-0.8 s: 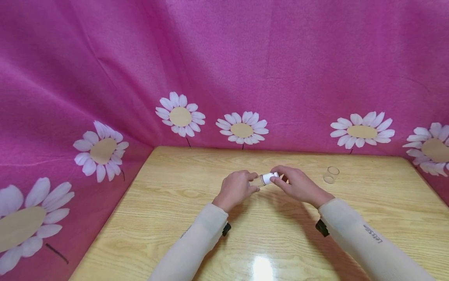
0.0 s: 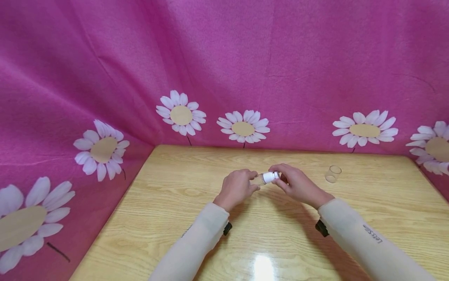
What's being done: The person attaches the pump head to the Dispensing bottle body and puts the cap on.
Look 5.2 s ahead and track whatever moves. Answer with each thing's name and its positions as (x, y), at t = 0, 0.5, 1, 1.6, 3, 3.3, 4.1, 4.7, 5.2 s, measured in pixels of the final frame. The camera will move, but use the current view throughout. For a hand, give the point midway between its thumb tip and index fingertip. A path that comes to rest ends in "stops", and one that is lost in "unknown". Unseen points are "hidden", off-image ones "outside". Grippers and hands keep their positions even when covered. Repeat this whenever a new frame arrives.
small clear bottle with white pump head: (262, 180) (257, 169) (263, 163) (272, 166) stops
clear plastic cap: (333, 173) (333, 173) (333, 173) (333, 173) (333, 173) (332, 172) (333, 169) (337, 163) (331, 162)
left hand: (260, 180) (258, 174) (265, 166) (274, 169) stops
right hand: (272, 175) (281, 176) (289, 181) (295, 186) (336, 171) (331, 173) (331, 168) (332, 159) (329, 159)

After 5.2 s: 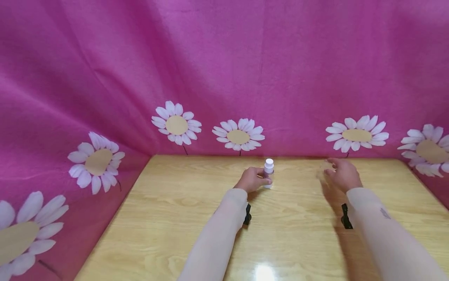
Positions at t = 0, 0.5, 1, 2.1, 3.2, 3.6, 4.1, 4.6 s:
clear plastic cap: (326, 167) (314, 162) (311, 159) (297, 156) (272, 151) (268, 162) stops
right hand: (324, 164) (313, 159) (312, 155) (296, 152) (271, 151) (267, 159) stops

